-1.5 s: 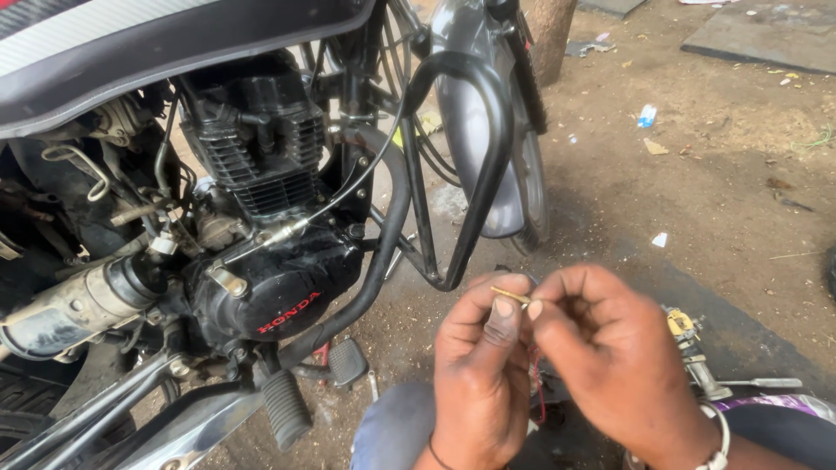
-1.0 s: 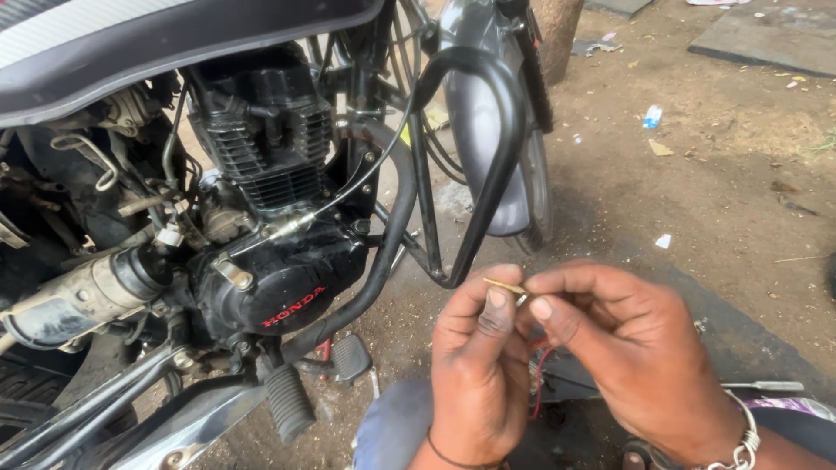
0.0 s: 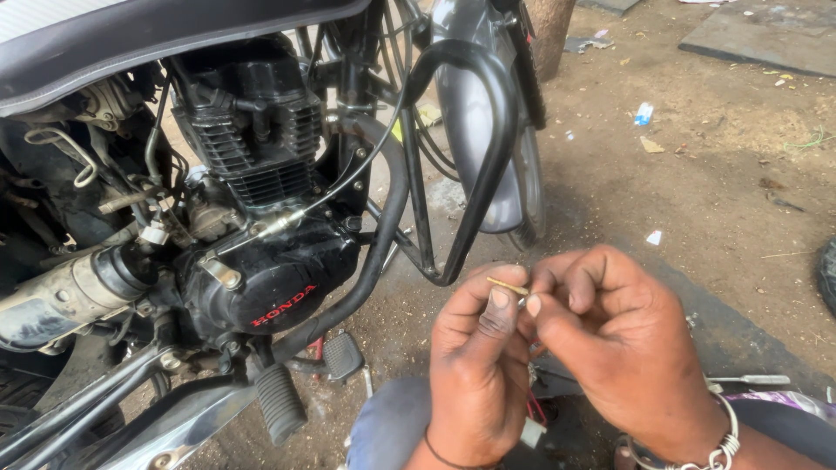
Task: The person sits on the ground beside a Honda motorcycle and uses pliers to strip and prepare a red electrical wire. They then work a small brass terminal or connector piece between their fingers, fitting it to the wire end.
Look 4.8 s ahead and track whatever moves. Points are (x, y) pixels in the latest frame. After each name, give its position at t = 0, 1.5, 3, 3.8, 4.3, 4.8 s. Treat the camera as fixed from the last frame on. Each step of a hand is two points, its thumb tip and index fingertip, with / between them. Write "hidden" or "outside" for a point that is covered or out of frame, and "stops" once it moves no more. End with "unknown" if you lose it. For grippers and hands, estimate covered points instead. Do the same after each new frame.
small brass tube piece: (508, 286) (510, 282) (513, 280) (472, 275) hidden hidden
red wire harness with white connector: (534, 398) (534, 367) (535, 365) (532, 355) (541, 359) (542, 377)
left hand: (501, 297)/(515, 281) (503, 292)/(517, 280) (505, 289)/(519, 275) (465, 279)/(482, 264) (519, 290)/(522, 281) (418, 269)/(426, 274)
right hand: (541, 310)/(569, 304) (547, 304)/(577, 296) (547, 305)/(569, 282) (558, 296)/(582, 276) (548, 291)/(573, 277) (540, 311)/(572, 298)

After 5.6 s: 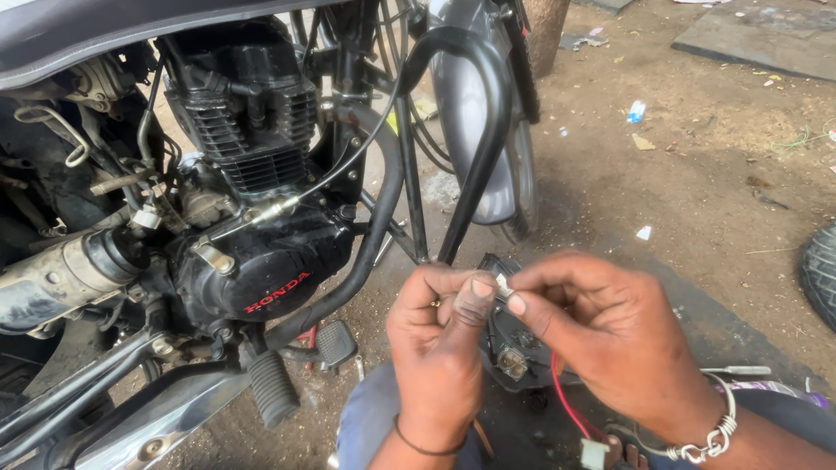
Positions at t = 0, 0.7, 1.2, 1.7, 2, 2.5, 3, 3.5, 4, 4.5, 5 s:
small brass tube piece: (436, 303) (434, 259) (438, 266) (443, 260) (439, 255) (443, 258) (444, 260) (446, 263) (454, 268) (463, 270) (470, 271)
red wire harness with white connector: (556, 372) (546, 371) (557, 396) (500, 362) (521, 367) (496, 362) (494, 366) (492, 371) (484, 379) hidden hidden
left hand: (484, 284)/(479, 286) (413, 254)/(434, 227) (411, 252)/(449, 230) (415, 245)/(451, 223) (414, 246)/(443, 228) (417, 249)/(442, 228) (420, 251)/(437, 230) (423, 254)/(435, 234) (430, 257)/(439, 234) (441, 260)/(443, 233) (449, 260)/(447, 232)
right hand: (522, 307)/(514, 285) (533, 310)/(530, 294) (541, 333)/(538, 314) (519, 319)/(518, 308) (499, 302)/(506, 294) (489, 291)/(503, 289) (486, 306)/(498, 298) (486, 307)/(497, 299) (490, 302)/(500, 298) (493, 299)/(499, 289) (492, 296)/(499, 287)

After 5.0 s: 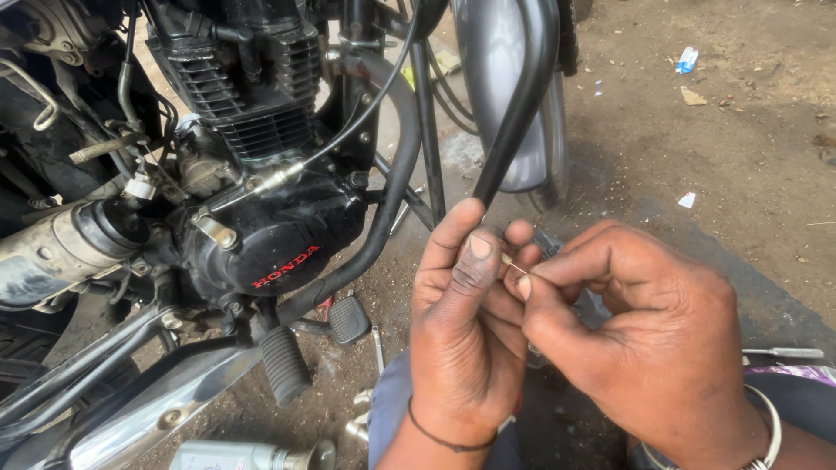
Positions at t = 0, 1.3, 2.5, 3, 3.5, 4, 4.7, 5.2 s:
red wire harness with white connector: hidden hidden hidden (526, 349) (533, 369) (527, 362) (530, 366) (535, 372)
left hand: (479, 246)/(477, 209) (495, 252)/(485, 210) (500, 252)/(491, 211) (498, 258)/(493, 213) (492, 261)/(495, 214) (491, 263)/(492, 212) (494, 266)/(491, 213) (499, 265)/(495, 214)

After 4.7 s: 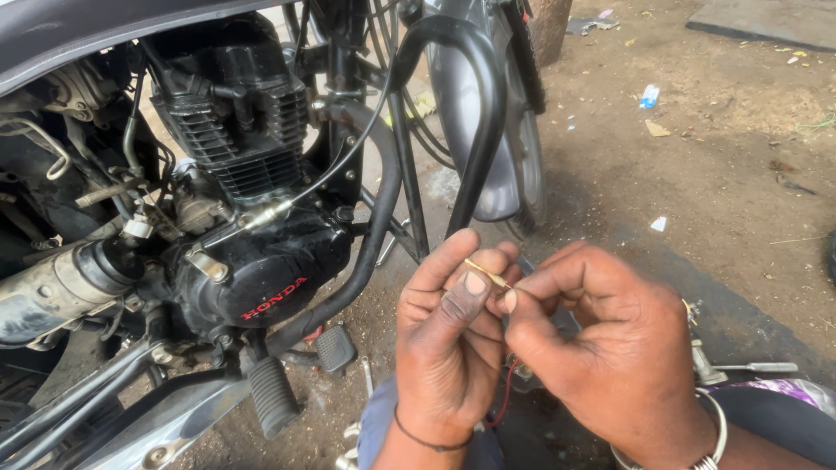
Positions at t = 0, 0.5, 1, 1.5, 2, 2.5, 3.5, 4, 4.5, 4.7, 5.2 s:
small brass tube piece: (486, 272) (487, 270) (493, 273) (492, 276) (494, 275) (495, 276) (493, 274) (497, 277) (495, 274) (495, 275) (504, 281)
red wire harness with white connector: (509, 375) (515, 380) (518, 384) (516, 380) (522, 388) (520, 376) (517, 360) (509, 359) (507, 356) (502, 348) (508, 353)
right hand: (515, 307)/(523, 300) (512, 304)/(523, 298) (520, 309)/(530, 302) (517, 308)/(528, 303) (520, 309)/(529, 301) (519, 308)/(526, 300) (533, 304)/(561, 291) (528, 306)/(571, 302) (530, 300)/(554, 288) (530, 301)/(534, 272) (531, 301)/(533, 257)

